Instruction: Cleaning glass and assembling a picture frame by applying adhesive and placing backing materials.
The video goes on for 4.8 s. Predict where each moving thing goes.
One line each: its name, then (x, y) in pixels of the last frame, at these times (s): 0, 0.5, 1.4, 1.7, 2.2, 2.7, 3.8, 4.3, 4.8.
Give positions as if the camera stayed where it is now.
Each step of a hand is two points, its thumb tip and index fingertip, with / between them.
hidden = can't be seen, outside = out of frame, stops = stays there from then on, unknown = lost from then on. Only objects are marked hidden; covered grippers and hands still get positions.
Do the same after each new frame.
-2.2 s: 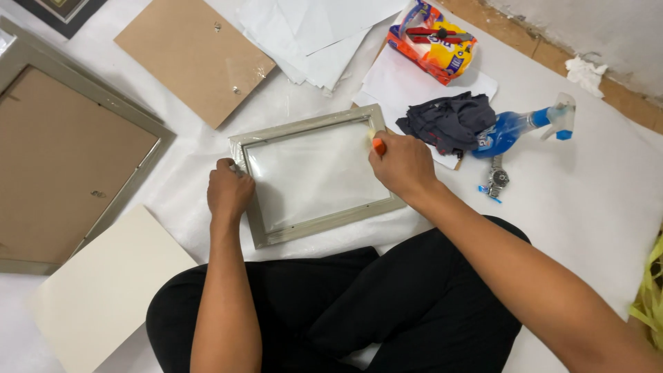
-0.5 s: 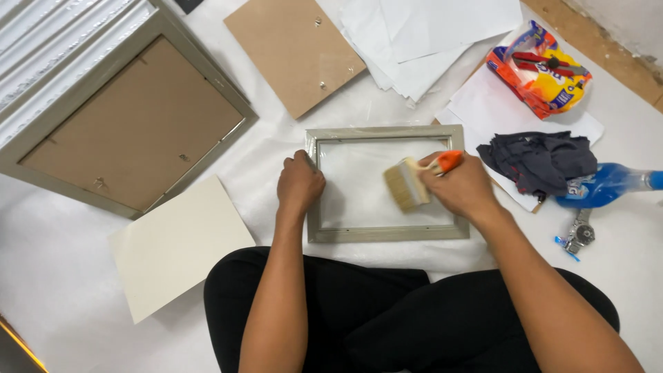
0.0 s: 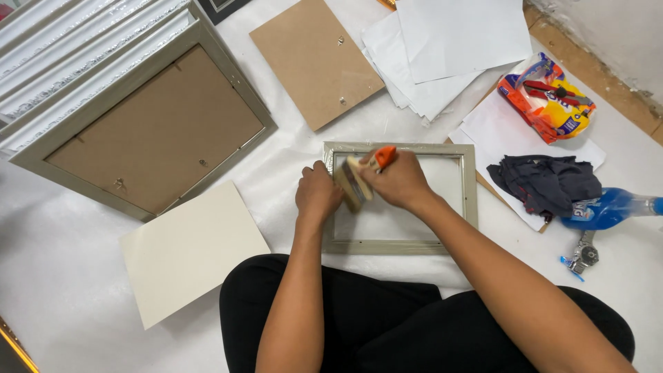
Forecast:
paintbrush with orange-tipped handle: (363, 174) (505, 177) (434, 224) (500, 208) (411, 200) (475, 178) (440, 181) (579, 205) (554, 228)
right hand: (365, 172)/(361, 164) (483, 166)/(484, 156) (426, 226)/(423, 213) (478, 197)/(480, 189) (409, 191)/(409, 184) (457, 169)/(458, 164) (429, 174)/(427, 162) (503, 166)/(513, 168) (503, 189)/(509, 187)

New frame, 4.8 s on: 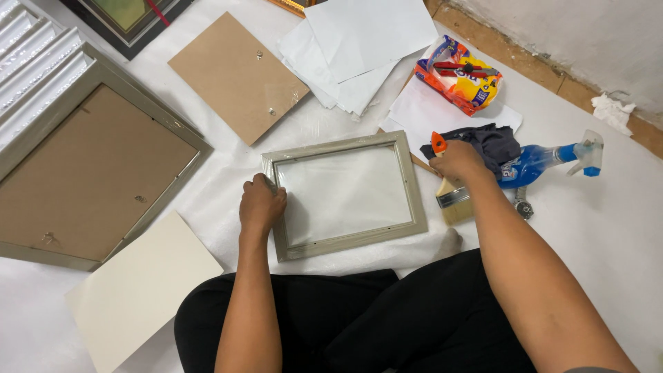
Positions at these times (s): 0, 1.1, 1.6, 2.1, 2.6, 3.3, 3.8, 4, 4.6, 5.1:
paintbrush with orange-tipped handle: (451, 186) (437, 183) stops
dark grey cloth rag: (491, 145) (521, 87) (357, 182) (336, 179) (331, 165) (330, 170) (344, 161) (345, 173) (343, 158) (334, 182)
left hand: (282, 193)/(263, 182) (281, 179)/(242, 168) (308, 166)/(327, 168) (277, 160)/(297, 155) (307, 174)/(307, 153) (311, 170)/(304, 154) (301, 164)/(282, 144) (289, 160)/(282, 148) (295, 185)/(296, 159) (285, 157)/(293, 167)
right hand: (437, 167)/(444, 163) (537, 100)/(529, 101) (409, 148)/(394, 147) (361, 154)/(351, 166) (353, 174)/(353, 172) (333, 193)/(349, 133) (396, 130)/(389, 137) (394, 133)/(395, 130) (382, 154)/(372, 117) (362, 184)/(357, 171)

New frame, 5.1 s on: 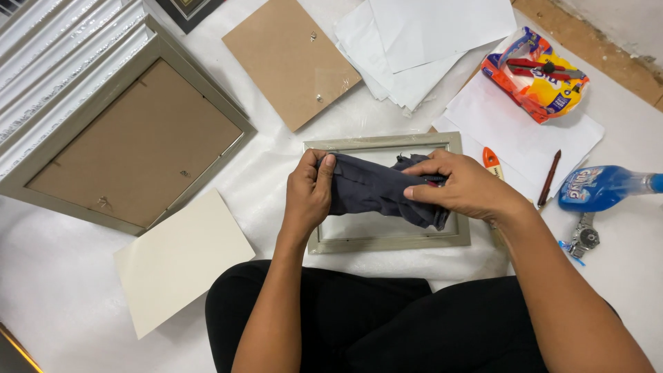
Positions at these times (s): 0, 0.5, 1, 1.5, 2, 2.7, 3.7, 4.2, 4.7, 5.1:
dark grey cloth rag: (381, 190) (387, 181) (394, 177) (378, 216) (361, 181) (352, 167) (347, 225) (332, 175) (341, 236) (345, 176)
left hand: (331, 156)/(338, 167) (386, 200)/(394, 195) (302, 185)/(289, 165) (366, 228)/(368, 197) (345, 200)/(345, 173) (329, 181)/(334, 177) (312, 180)/(299, 161) (310, 181)/(301, 164) (306, 176)/(300, 151) (306, 175)/(302, 148)
right hand: (412, 194)/(407, 178) (377, 169)/(390, 172) (379, 207)/(375, 181) (384, 206)/(379, 193) (384, 204)/(378, 186) (379, 203)/(372, 177) (356, 242)/(335, 217) (344, 185)/(328, 167) (355, 245)/(331, 227) (354, 190)/(338, 169)

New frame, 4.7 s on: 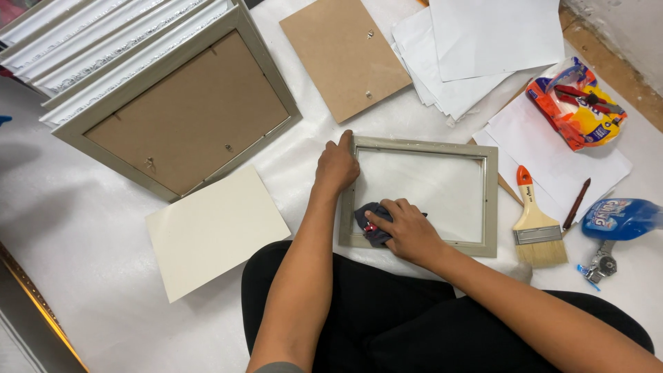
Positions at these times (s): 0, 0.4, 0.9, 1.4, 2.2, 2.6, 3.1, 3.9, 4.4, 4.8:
dark grey cloth rag: (376, 223) (385, 166) (389, 197) (385, 160) (404, 156) (414, 198) (415, 174) (435, 214) (440, 164) (446, 205)
right hand: (389, 233)/(368, 213) (393, 181)/(380, 158) (373, 237)/(368, 219) (374, 173)/(368, 159) (405, 167)/(395, 157) (413, 216)/(401, 204) (421, 187)/(412, 176) (438, 236)/(423, 215) (448, 178)/(436, 163) (453, 221)/(439, 203)

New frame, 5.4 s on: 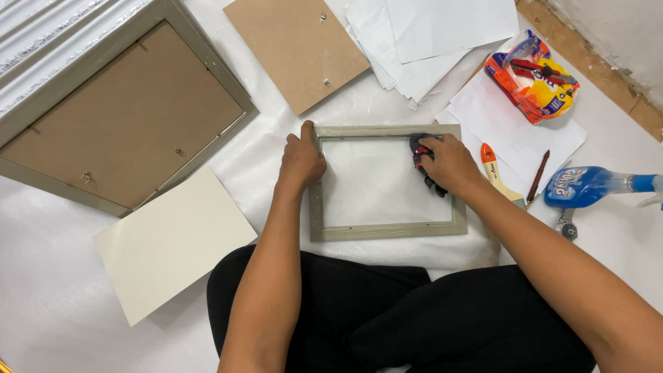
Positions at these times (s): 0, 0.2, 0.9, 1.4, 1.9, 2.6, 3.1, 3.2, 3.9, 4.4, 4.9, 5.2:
dark grey cloth rag: (424, 160) (423, 173) (428, 169) (429, 184) (425, 200) (408, 160) (388, 176) (384, 156) (368, 186) (345, 194) (352, 160) (350, 166)
left hand: (315, 155)/(309, 126) (314, 155)/(308, 126) (315, 155)/(309, 126) (316, 156)/(310, 127) (316, 155)/(310, 126) (315, 157)/(310, 127) (315, 158)/(310, 127) (315, 159)/(311, 127) (316, 157)/(311, 126) (337, 158)/(329, 127) (429, 338)/(507, 271) (426, 302)/(467, 238)
right hand: (426, 157)/(421, 142) (424, 179)/(420, 161) (431, 162)/(440, 152) (433, 174)/(443, 169) (424, 197)/(423, 181) (415, 171)/(404, 151) (397, 183)/(383, 170) (393, 163)/(380, 151) (378, 194)/(364, 184) (354, 208)/(343, 194) (358, 169)/(349, 151) (360, 174)/(348, 160)

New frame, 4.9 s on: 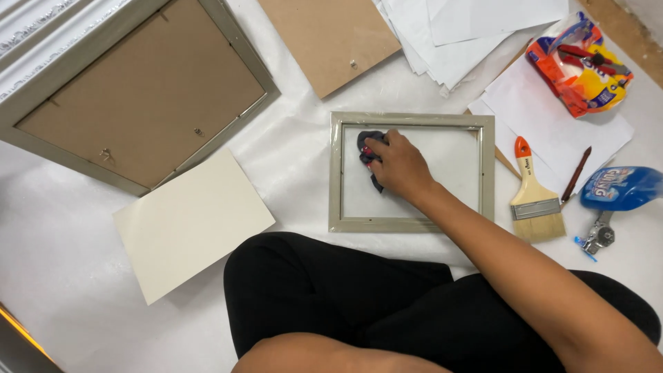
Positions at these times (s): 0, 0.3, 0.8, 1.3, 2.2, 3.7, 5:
dark grey cloth rag: (371, 152) (368, 159) (368, 162) (357, 196) (351, 210) (353, 204) (453, 170)
left hand: (458, 367)/(550, 299) (453, 324)/(503, 256) (444, 255)/(458, 204) (385, 138)/(383, 116) (329, 148)/(325, 117) stops
right hand: (377, 162)/(368, 143) (378, 168)/(366, 152) (379, 174)/(366, 158) (377, 210)/(354, 198) (365, 225)/(347, 218) (362, 217)/(351, 211) (451, 173)/(465, 158)

